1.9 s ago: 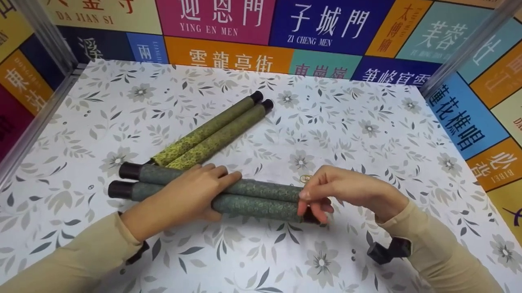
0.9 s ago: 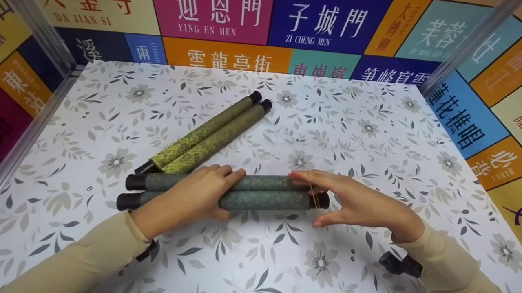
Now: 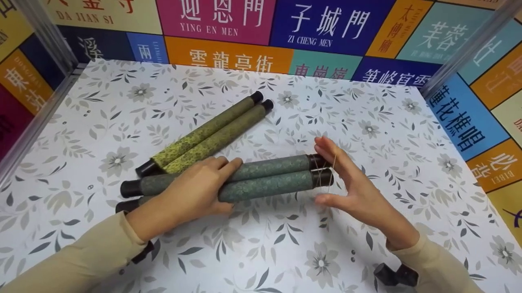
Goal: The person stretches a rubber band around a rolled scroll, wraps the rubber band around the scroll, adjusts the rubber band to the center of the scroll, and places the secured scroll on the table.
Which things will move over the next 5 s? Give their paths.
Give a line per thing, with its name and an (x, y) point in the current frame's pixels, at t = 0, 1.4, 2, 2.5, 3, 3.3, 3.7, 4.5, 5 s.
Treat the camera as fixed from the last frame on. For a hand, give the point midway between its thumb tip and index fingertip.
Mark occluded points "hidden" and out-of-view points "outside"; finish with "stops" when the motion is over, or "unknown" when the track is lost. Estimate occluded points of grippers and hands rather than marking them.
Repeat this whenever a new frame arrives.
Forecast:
blue-green rolled scroll: (228, 183) (229, 184) (230, 189) (224, 192) (222, 199) (221, 197) (219, 194) (216, 199) (212, 201)
yellow rubber band: (325, 169) (313, 151) (317, 169) (318, 181) (309, 203) (310, 207) (314, 196) (309, 217) (305, 222)
left hand: (243, 179) (244, 180) (243, 184) (241, 188) (233, 194) (233, 192) (234, 189) (231, 196) (229, 200)
right hand: (325, 164) (324, 146) (320, 160) (312, 177) (305, 197) (306, 202) (319, 204) (316, 199) (311, 197)

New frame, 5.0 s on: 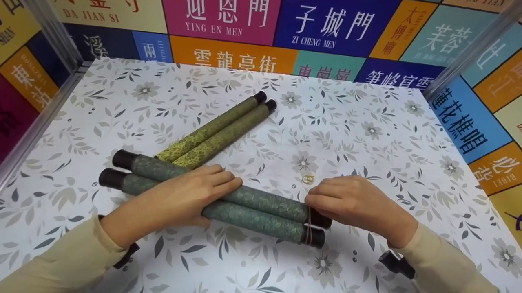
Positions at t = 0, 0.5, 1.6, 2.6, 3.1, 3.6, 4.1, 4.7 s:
blue-green rolled scroll: (215, 199) (219, 204) (219, 199) (220, 202) (211, 200) (207, 200) (217, 210) (208, 201)
yellow rubber band: (308, 221) (308, 224) (311, 223) (309, 228) (311, 219) (307, 226) (313, 231) (309, 230)
right hand: (315, 196) (308, 194) (317, 197) (312, 206) (315, 188) (305, 190) (300, 172) (301, 178)

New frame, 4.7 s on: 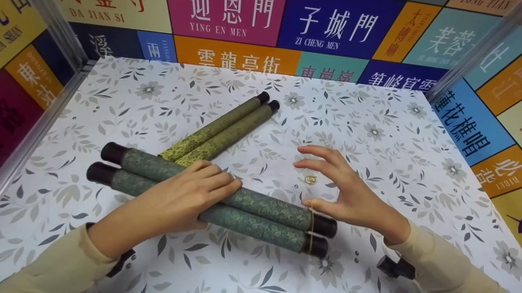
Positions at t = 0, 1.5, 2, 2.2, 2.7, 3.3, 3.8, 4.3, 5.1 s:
blue-green rolled scroll: (212, 199) (213, 191) (210, 188) (209, 188) (207, 189) (220, 199) (226, 207) (226, 198) (248, 192)
yellow rubber band: (312, 230) (303, 220) (301, 215) (300, 213) (298, 209) hidden hidden (309, 210) hidden
left hand: (232, 202) (231, 188) (228, 186) (228, 187) (227, 188) (239, 195) (248, 203) (250, 196) (240, 186)
right hand: (304, 178) (292, 210) (289, 207) (287, 206) (286, 203) (274, 214) (292, 217) (294, 200) (294, 193)

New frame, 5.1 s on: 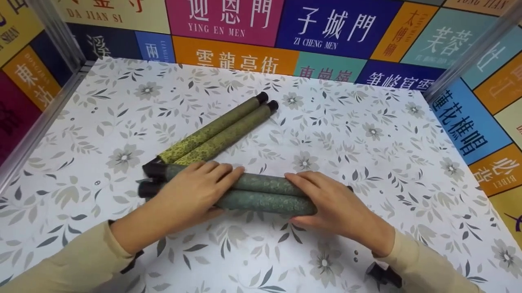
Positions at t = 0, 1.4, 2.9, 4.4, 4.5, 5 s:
blue-green rolled scroll: (247, 192) (260, 186) (255, 190) (264, 197) (264, 196) (275, 201)
left hand: (240, 186) (228, 181) (224, 183) (238, 188) (235, 188) (248, 192)
right hand: (293, 193) (314, 197) (302, 208) (289, 200) (295, 199) (284, 202)

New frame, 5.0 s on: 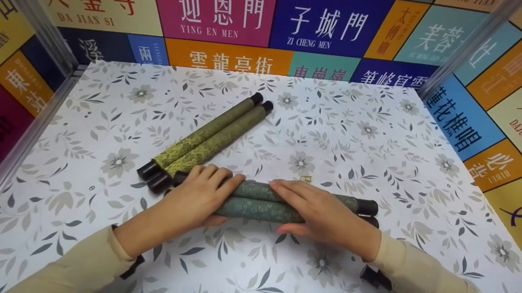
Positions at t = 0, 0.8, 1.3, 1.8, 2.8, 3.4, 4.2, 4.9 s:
blue-green rolled scroll: (271, 202) (274, 198) (285, 166) stops
yellow rubber band: (295, 205) (295, 204) (305, 166) stops
yellow rubber band: (306, 178) (306, 178) (306, 178) (306, 178) (306, 178) (306, 178) (304, 183) (296, 191)
left hand: (243, 194) (244, 190) (234, 164) (237, 159) (226, 149) (210, 140) (206, 140) (254, 163)
right hand: (279, 203) (288, 196) (318, 164) (315, 159) (315, 179) (316, 181) (310, 182) (306, 187)

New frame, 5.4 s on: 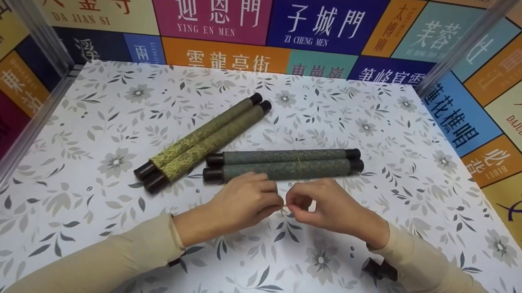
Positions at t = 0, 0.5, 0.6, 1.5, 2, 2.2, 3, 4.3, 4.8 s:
yellow rubber band: (285, 208) (282, 203) (282, 205) (277, 214) (274, 219) hidden hidden (289, 198) hidden
left hand: (286, 201) (282, 198) (279, 198) (274, 194) (285, 197) (291, 212) (294, 237) (247, 167) (224, 132)
right hand: (295, 203) (292, 205) (296, 205) (291, 227) (282, 225) (283, 220) (281, 203) (291, 215) (289, 212)

